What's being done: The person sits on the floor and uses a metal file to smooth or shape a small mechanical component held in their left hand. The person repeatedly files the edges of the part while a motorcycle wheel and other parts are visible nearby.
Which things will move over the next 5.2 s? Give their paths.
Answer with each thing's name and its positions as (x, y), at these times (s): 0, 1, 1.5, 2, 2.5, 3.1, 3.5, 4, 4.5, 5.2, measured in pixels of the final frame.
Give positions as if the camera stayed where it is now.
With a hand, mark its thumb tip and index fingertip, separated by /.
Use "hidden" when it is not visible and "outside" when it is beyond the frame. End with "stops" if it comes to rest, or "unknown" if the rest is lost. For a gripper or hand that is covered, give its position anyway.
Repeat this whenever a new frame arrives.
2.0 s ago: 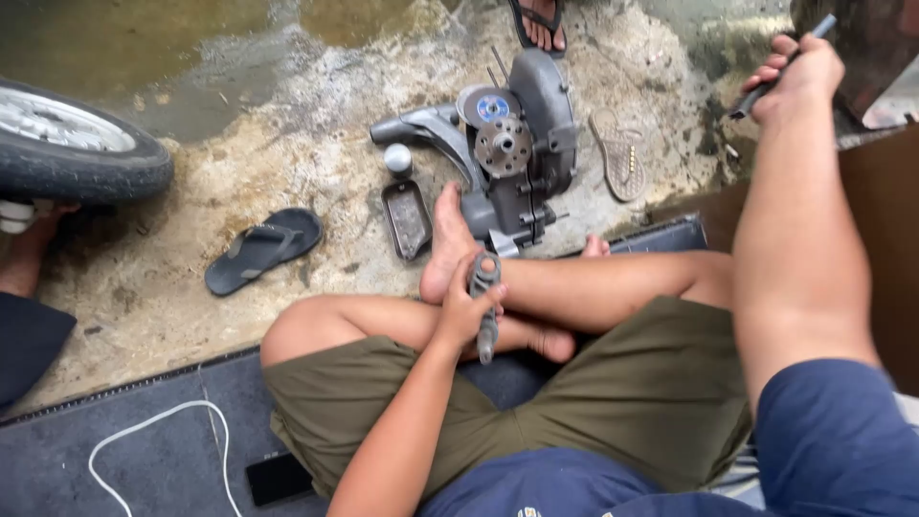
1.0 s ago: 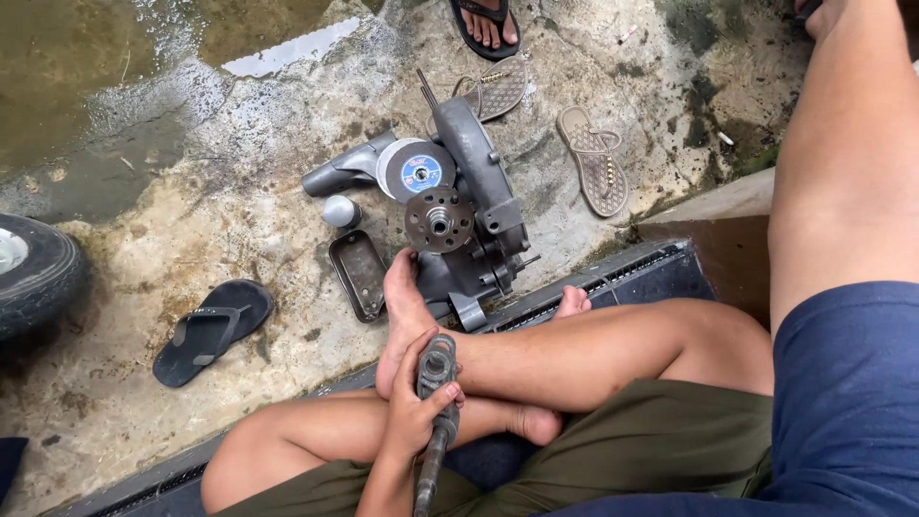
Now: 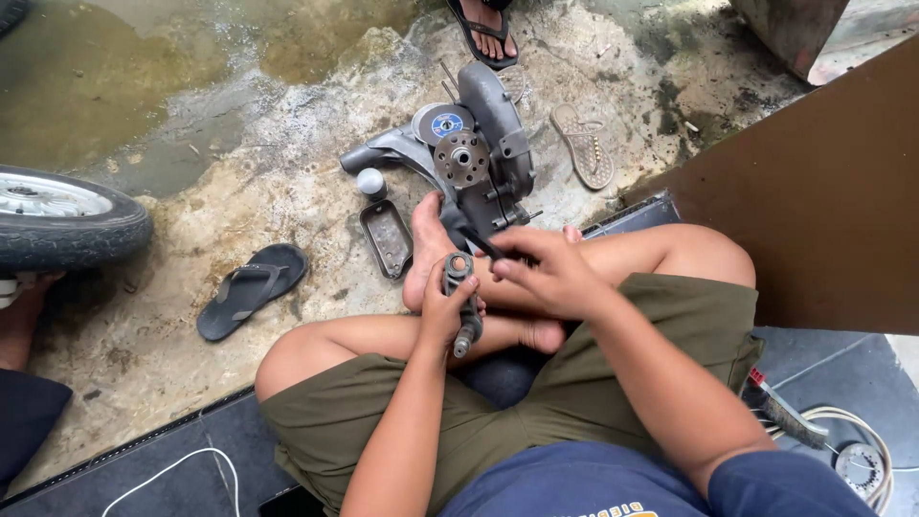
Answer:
long dark metal file: (484, 246) (507, 253) (502, 253) (498, 256) (499, 257) (499, 259) (500, 260) (502, 259) (507, 253) (514, 231)
left hand: (475, 278)/(459, 257) (472, 279)/(459, 263) (475, 278)/(462, 263) (471, 278)/(459, 262) (453, 270)/(462, 266) (449, 269)/(459, 267) (451, 268)/(461, 268) (449, 268)/(461, 265) (445, 269)/(467, 261) (454, 267)/(467, 260)
right hand: (499, 258)/(486, 253) (502, 253)/(494, 241) (499, 254)/(491, 242) (495, 257)/(487, 245) (494, 259)/(486, 247) (495, 260)/(488, 249) (495, 259)/(489, 249) (493, 262)/(490, 252) (489, 267)/(493, 254) (509, 227)/(509, 221)

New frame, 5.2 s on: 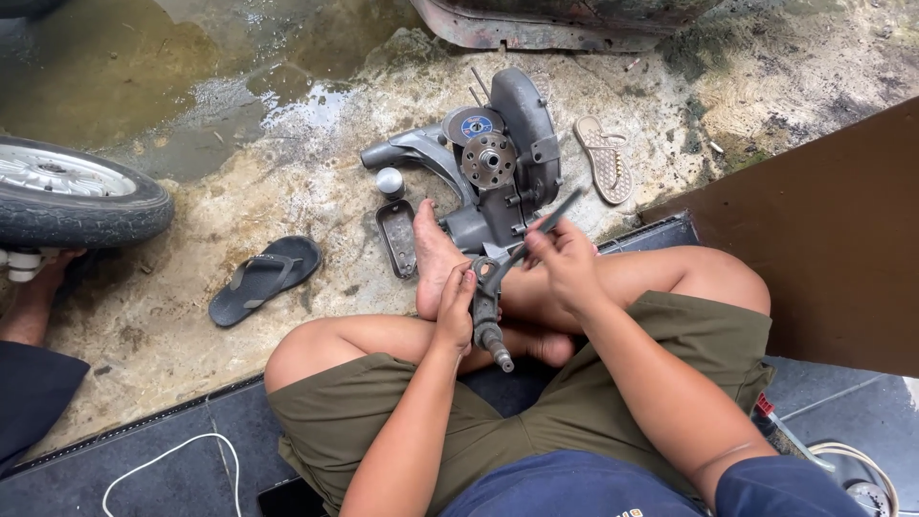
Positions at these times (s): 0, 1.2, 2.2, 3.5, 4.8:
long dark metal file: (533, 238) (524, 241) (524, 242) (513, 258) (517, 258)
left hand: (470, 271)/(483, 264) (482, 266)/(492, 281) stops
right hand: (528, 234)/(529, 228) (524, 237)/(522, 231) (524, 235)/(522, 230) (507, 252)/(508, 244) (511, 251)/(512, 247)

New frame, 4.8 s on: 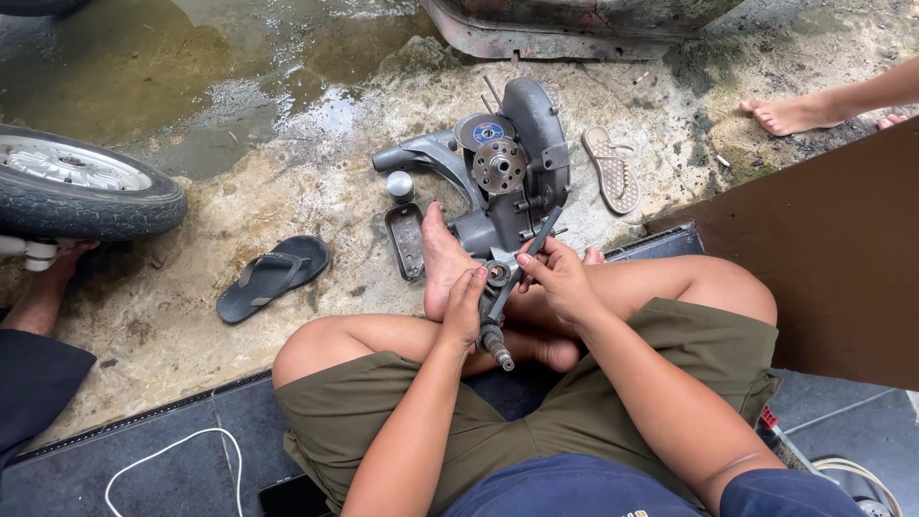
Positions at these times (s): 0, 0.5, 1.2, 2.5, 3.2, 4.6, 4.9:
long dark metal file: (524, 263) (523, 264) (532, 256) (525, 257) (535, 249) stops
left hand: (495, 268)/(505, 285) (493, 268)/(502, 283) (490, 271)/(500, 285) (490, 274)/(500, 284) (485, 270)/(504, 281) (483, 272)/(523, 303) (479, 273)/(517, 289)

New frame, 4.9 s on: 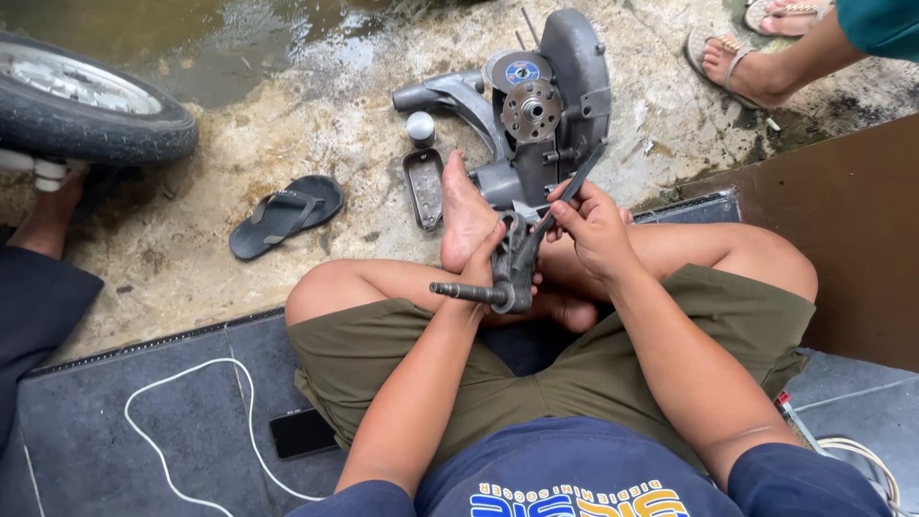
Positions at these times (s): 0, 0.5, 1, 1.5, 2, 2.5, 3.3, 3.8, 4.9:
grey metal suspension link with axle: (514, 264) (502, 255) (496, 248) (495, 245) (491, 242) (495, 246) (490, 245) (495, 245) (488, 242)
long dark metal file: (563, 201) (560, 207) (561, 205) (559, 216) (540, 221) (545, 224) (536, 218) (536, 221) (522, 231)
left hand: (499, 224)/(537, 244) (461, 216)/(511, 223) (447, 215)/(496, 220) (453, 219)/(507, 216) (461, 213)/(475, 197) (468, 220)/(499, 215) (468, 214)/(469, 201) (475, 216)/(506, 206) (502, 235)/(500, 220)
right hand: (555, 204)/(552, 195) (560, 203)/(555, 197) (563, 194)/(563, 198) (566, 201)/(565, 208) (547, 207)/(546, 208) (540, 214)/(540, 216) (534, 210)/(535, 208) (534, 212)/(535, 209) (517, 225)/(517, 219)

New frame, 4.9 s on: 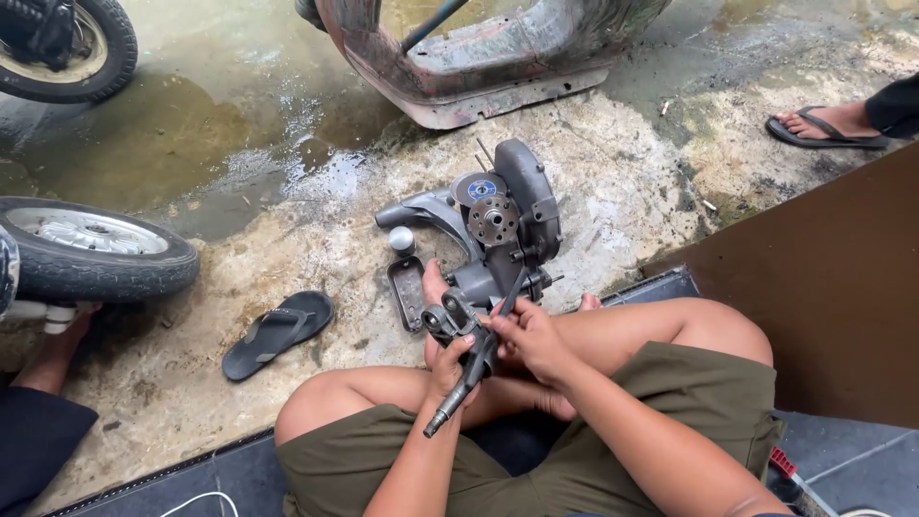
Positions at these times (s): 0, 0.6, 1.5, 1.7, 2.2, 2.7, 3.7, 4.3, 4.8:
long dark metal file: (498, 325) (522, 302) (504, 327) (515, 314) (524, 301) (511, 313) (515, 316) (513, 315) (526, 296)
right hand: (493, 320)/(493, 315) (524, 291)/(524, 289) (494, 322)/(497, 316) (516, 303)/(516, 303) (522, 289)/(521, 289) (507, 305)/(506, 303) (512, 305)/(512, 303) (509, 307)/(508, 305) (524, 288)/(523, 286)

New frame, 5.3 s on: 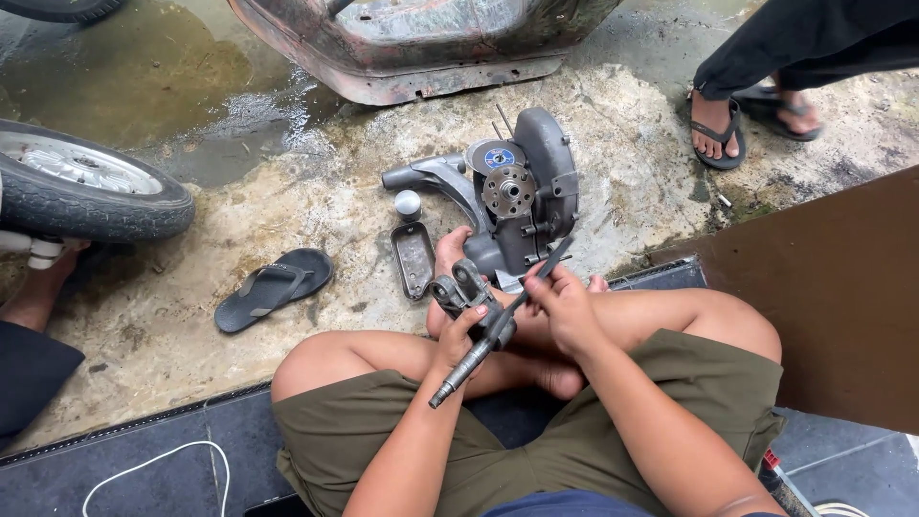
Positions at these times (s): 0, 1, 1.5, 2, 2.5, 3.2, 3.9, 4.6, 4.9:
grey metal suspension link with axle: (481, 309) (473, 306) (475, 304) (478, 306) (479, 308) (478, 310) (477, 309) (485, 331) (482, 315)
long dark metal file: (530, 289) (522, 302) (522, 296) (529, 286) (536, 279) (532, 281) (518, 299) (525, 312) (522, 295)
left hand: (485, 284)/(478, 252) (472, 299)/(469, 274) (475, 301)/(475, 275) (482, 304)/(479, 276) (483, 302)/(479, 273) (484, 305)/(485, 279) (498, 305)/(495, 273) (492, 326)/(443, 258) (491, 299)/(495, 279)
right hand: (529, 279)/(529, 274) (512, 293)/(513, 289) (519, 287)/(518, 284) (524, 276)/(522, 277) (536, 267)/(535, 269) (532, 270)/(530, 270) (511, 290)/(513, 287) (518, 307)/(518, 303) (515, 287)/(515, 285)

